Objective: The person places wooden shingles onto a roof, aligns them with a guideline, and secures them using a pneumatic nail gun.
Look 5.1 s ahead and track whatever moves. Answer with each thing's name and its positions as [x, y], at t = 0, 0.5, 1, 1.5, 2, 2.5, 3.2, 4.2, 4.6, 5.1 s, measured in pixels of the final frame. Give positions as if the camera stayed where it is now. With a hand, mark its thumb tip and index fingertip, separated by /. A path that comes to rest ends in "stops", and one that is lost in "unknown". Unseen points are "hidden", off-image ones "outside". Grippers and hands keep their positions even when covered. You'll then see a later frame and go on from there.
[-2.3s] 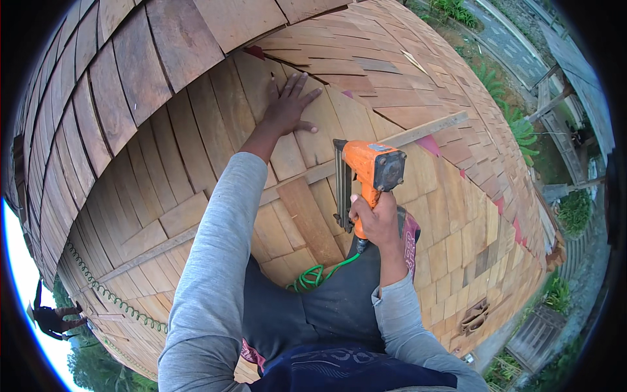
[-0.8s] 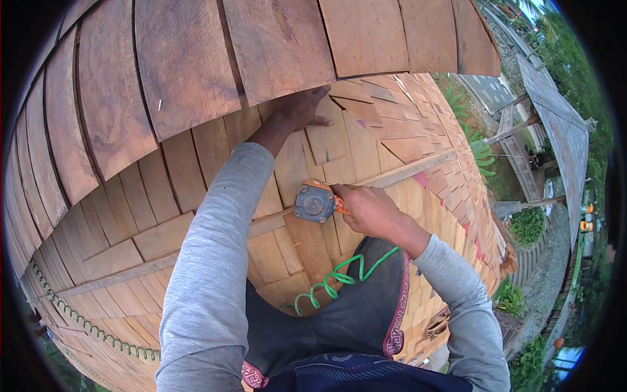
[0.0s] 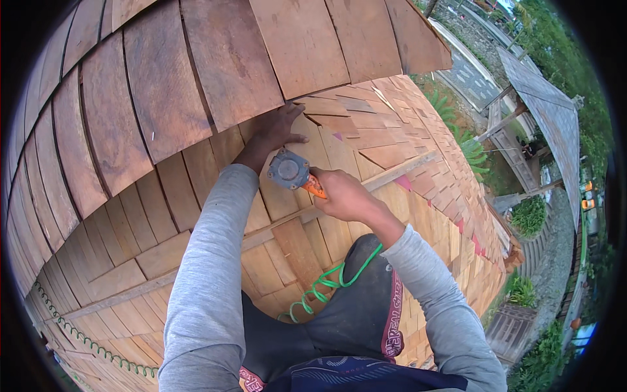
orange pneumatic nail gun: [298, 176] [400, 220] [382, 213] [335, 184] [317, 183] [335, 174] [344, 187] [391, 230] stops
short light wooden shingle: [115, 280] [115, 280] [115, 280] [115, 280] [115, 280] [115, 280] [115, 277] [332, 164] [333, 171] [332, 170]
left hand: [308, 139]/[304, 105] [306, 167]/[309, 131] [306, 171]/[309, 135] [303, 167]/[308, 136] [291, 151]/[299, 132] [229, 286]/[220, 267] [144, 264]/[113, 261] [326, 179]/[335, 135] [328, 186]/[340, 146] [326, 185]/[338, 150]
right hand: [321, 193]/[312, 175] [390, 237]/[391, 218] [373, 233]/[375, 222] [342, 205]/[340, 183] [331, 205]/[332, 188] [338, 192]/[334, 177] [337, 200]/[340, 186] [378, 241]/[382, 228] stops

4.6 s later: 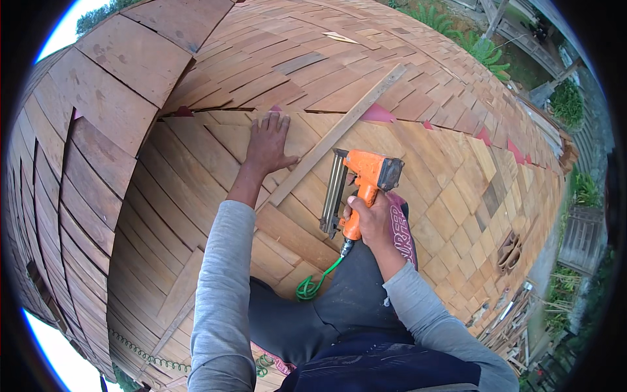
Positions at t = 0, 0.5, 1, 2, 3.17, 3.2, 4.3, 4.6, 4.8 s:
orange pneumatic nail gun: [364, 178] [362, 178] [362, 177] [331, 149] [254, 136] [253, 136] [299, 141] [304, 152] [352, 165]
left hand: [296, 156]/[286, 115] [293, 157]/[284, 119] [293, 155]/[281, 120] [298, 156]/[280, 134] [242, 299]/[221, 288] [245, 304]/[224, 293] [248, 301]/[219, 293] [240, 303]/[213, 297] [245, 302]/[220, 295]
right hand: [352, 196]/[355, 180] [350, 197]/[351, 181] [349, 198]/[352, 182] [327, 170]/[329, 162] [257, 162]/[267, 140] [257, 162]/[267, 140] [289, 156]/[295, 149] [291, 159]/[297, 150] [339, 173]/[344, 159]

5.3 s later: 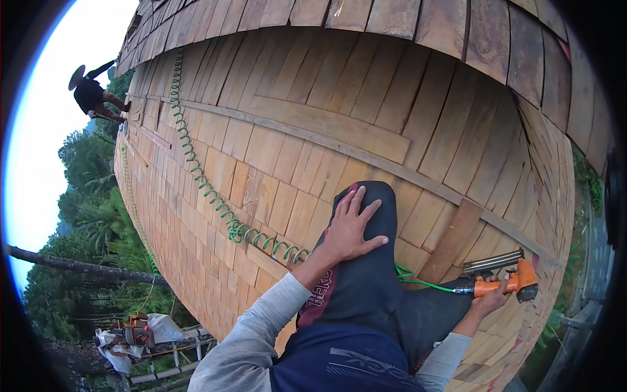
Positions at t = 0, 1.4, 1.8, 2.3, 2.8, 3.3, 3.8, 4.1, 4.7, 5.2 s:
orange pneumatic nail gun: [511, 279] [504, 274] [508, 272] [506, 271] [507, 267] [503, 266] [507, 273] [507, 277] [498, 294] [504, 297]
left hand: [380, 234]/[375, 197] [382, 224]/[381, 194] [379, 224]/[379, 193] [374, 224]/[375, 196] [375, 226]/[376, 198] [394, 250]/[397, 235] [393, 273]/[394, 259] [390, 273]/[391, 260] [387, 272]/[389, 256] [387, 268]/[387, 255]
right hand: [507, 274]/[511, 272] [498, 271]/[502, 267] [499, 271]/[504, 267] [494, 269]/[502, 263] [494, 266]/[502, 261] [496, 262]/[499, 262] [504, 271]/[503, 268] [500, 286]/[498, 273] [506, 320]/[501, 288] [499, 318]/[498, 291]

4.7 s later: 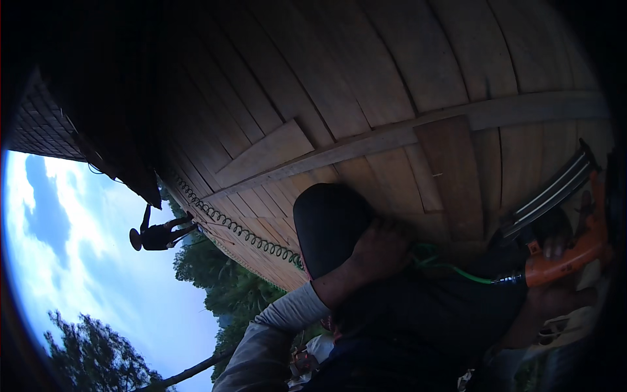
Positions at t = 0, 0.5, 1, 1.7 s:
orange pneumatic nail gun: [583, 235] [592, 239] [590, 212] [584, 216]
left hand: [411, 254]/[409, 230] [413, 246]/[411, 225] [420, 235]/[420, 205] [319, 195]/[329, 174]
right hand: [592, 294]/[587, 216] [582, 290]/[583, 225] [572, 217]/[579, 198] [559, 215]/[573, 205]

